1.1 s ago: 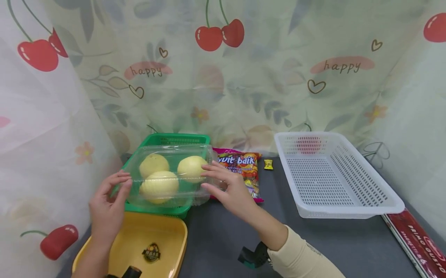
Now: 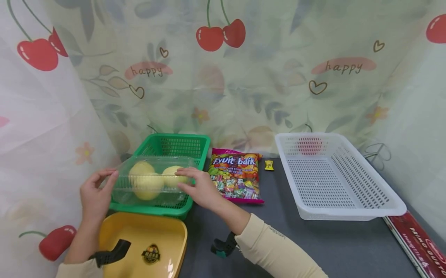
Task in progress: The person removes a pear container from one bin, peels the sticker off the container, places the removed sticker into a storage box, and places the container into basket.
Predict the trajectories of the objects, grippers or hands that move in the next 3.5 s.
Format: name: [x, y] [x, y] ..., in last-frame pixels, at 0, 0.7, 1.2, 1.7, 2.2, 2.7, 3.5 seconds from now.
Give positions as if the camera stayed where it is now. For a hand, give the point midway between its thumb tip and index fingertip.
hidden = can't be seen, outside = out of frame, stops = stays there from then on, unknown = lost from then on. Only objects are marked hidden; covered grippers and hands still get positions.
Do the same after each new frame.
clear plastic container of pears: [153, 180] [154, 183] [159, 182] [160, 181] [160, 180] [164, 178] [165, 176]
left hand: [121, 170] [126, 167] [136, 173] [139, 172] [139, 173] stops
right hand: [178, 178] [177, 177] [179, 178] [180, 177] [179, 179] [180, 185] [182, 188]

